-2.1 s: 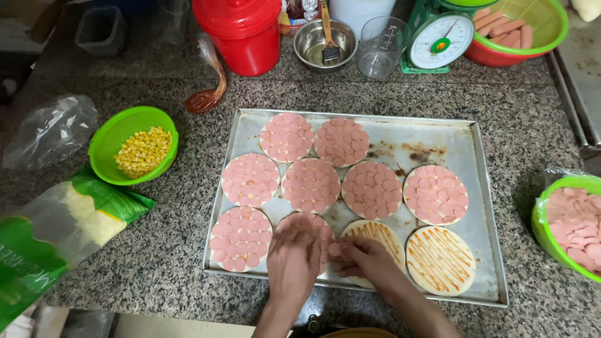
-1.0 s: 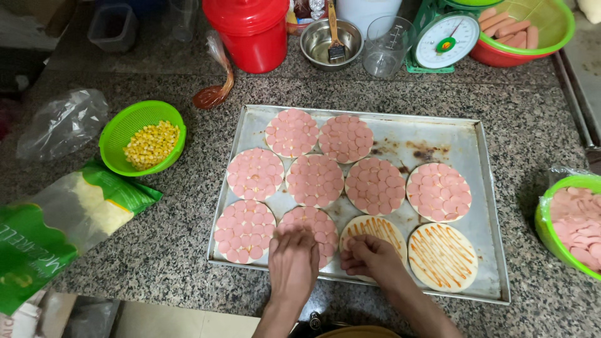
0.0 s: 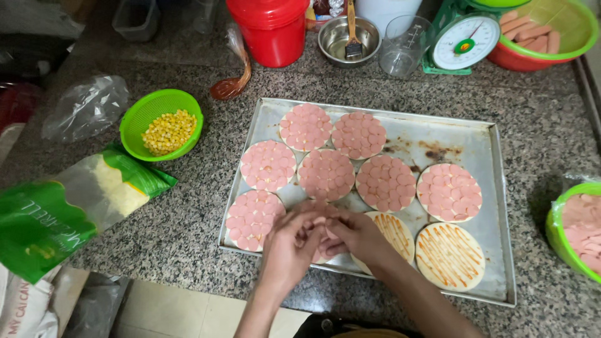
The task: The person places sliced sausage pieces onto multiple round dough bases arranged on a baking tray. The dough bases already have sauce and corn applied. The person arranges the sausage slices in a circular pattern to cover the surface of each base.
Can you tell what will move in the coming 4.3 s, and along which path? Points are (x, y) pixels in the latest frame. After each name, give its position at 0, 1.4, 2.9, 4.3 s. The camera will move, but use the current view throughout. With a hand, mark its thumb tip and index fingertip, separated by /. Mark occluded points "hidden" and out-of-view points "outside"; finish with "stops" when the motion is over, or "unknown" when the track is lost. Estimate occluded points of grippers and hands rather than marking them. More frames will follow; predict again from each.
small handful of sausage slices: (329, 230) (403, 251) (416, 239) (409, 236)
left hand: (321, 229)/(321, 216) (403, 252)/(399, 255) (383, 214)/(376, 210) (411, 231)/(407, 237)
right hand: (325, 222)/(318, 224) (399, 253)/(397, 256) (421, 233)/(410, 232) (410, 232)/(399, 238)

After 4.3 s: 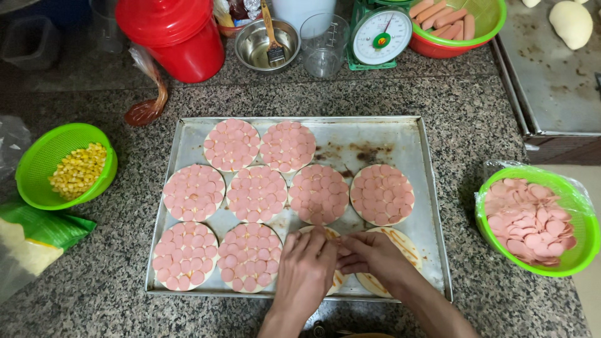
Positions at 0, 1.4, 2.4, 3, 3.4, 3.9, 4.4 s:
small handful of sausage slices: (342, 244) (343, 246) (345, 253) (342, 253) (338, 263) (346, 259) (343, 263)
left hand: (332, 246)/(330, 251) (316, 234)/(311, 238) (318, 252)/(318, 255) (323, 252)/(322, 246) (318, 259)/(310, 275) (319, 266)/(314, 270) (318, 264)/(311, 265)
right hand: (342, 240)/(333, 247) (344, 244)/(341, 250) (347, 250)/(347, 257) (344, 251)/(341, 253) (343, 260)/(336, 264) (349, 256)/(341, 257) (344, 262)/(338, 262)

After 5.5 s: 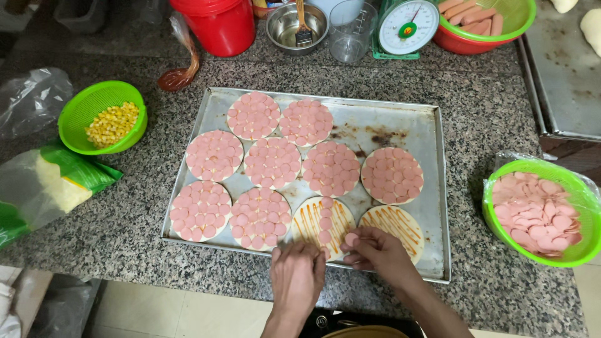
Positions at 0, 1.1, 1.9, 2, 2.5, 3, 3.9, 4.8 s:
small handful of sausage slices: (351, 240) hidden hidden hidden (345, 218) (336, 206) hidden hidden
left hand: (324, 251)/(317, 259) (297, 204)/(283, 222) (311, 213)/(301, 229) (312, 211)/(300, 229) (323, 203)/(323, 204) (333, 209)/(337, 199) (314, 199)/(309, 204) (316, 199)/(306, 213)
right hand: (352, 239)/(348, 236) (333, 240)/(327, 234) (330, 253)/(325, 247) (330, 253)/(326, 250) (347, 219)/(343, 215) (340, 210)/(333, 201) (347, 215)/(344, 215) (385, 210)/(377, 213)

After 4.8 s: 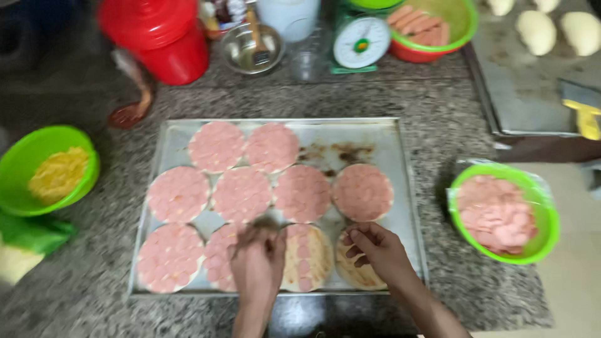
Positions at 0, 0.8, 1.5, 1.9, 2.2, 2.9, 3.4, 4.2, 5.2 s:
large handful of sausage slices: hidden hidden hidden (478, 217) (483, 230) (365, 244) (309, 255) (321, 244) (304, 250)
left hand: (285, 232)/(276, 248) (466, 247)/(459, 249) (458, 252)/(451, 253) (493, 230)/(478, 205) (485, 237)/(488, 227) (355, 243)/(357, 260) (291, 254)/(288, 261) (274, 241)/(271, 241) (289, 253)/(298, 242)
right hand: (355, 232)/(347, 235) (462, 219)/(461, 212) (470, 224)/(458, 214) (480, 224)/(469, 215) (474, 211)/(448, 219) (363, 237)/(359, 238) (307, 259)/(303, 254) (319, 240)/(318, 239) (306, 244)/(297, 237)

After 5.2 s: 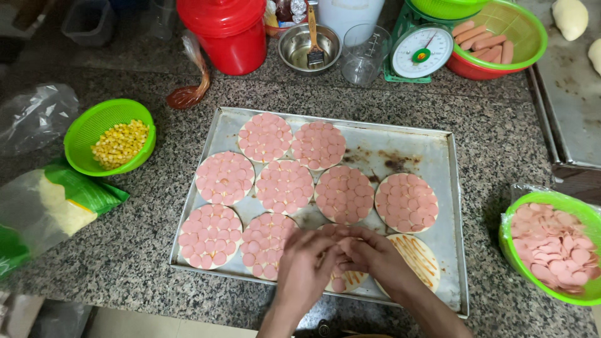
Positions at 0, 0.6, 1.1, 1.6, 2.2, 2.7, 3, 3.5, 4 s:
left hand: (336, 247)/(346, 237) (310, 242)/(303, 242) (310, 243)/(300, 239) (328, 252)/(343, 232) (314, 255)/(315, 253) (309, 255)/(300, 245) (312, 244)/(304, 253) (336, 255)/(335, 249) (293, 258)/(294, 259)
right hand: (349, 243)/(339, 234) (347, 240)/(338, 238) (345, 241)/(343, 246) (344, 251)/(330, 249) (344, 249)/(340, 247) (344, 252)/(339, 245) (342, 246)/(336, 242) (354, 235)/(351, 228) (351, 238)/(342, 233)

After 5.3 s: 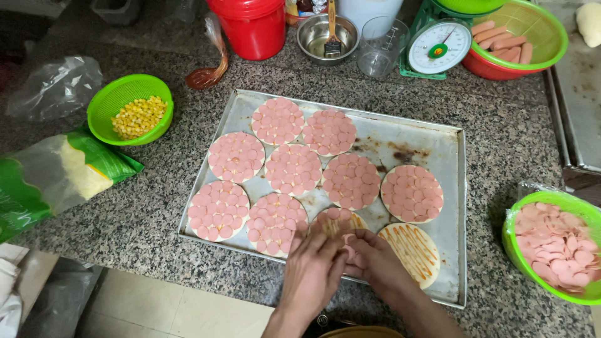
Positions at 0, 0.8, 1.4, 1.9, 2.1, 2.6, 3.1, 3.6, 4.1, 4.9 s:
large handful of sausage slices: (351, 250) (346, 249) (357, 246) (350, 248) (348, 245) (350, 241) (367, 233) (361, 232) (356, 240) (366, 239)
left hand: (346, 253)/(348, 227) (332, 248)/(327, 254) (322, 261)/(321, 266) (323, 258)/(314, 250) (323, 246)/(324, 243) (341, 235)/(351, 225) (330, 218)/(334, 218) (330, 223)/(324, 220) (353, 234)/(355, 225) (320, 225)/(312, 241)
right hand: (347, 239)/(346, 237) (342, 247)/(339, 239) (354, 241)/(351, 236) (351, 242)/(349, 240) (356, 235)/(349, 238) (348, 239)/(344, 237) (366, 231)/(354, 223) (359, 230)/(355, 232) (364, 224)/(347, 234) (368, 241)/(359, 224)

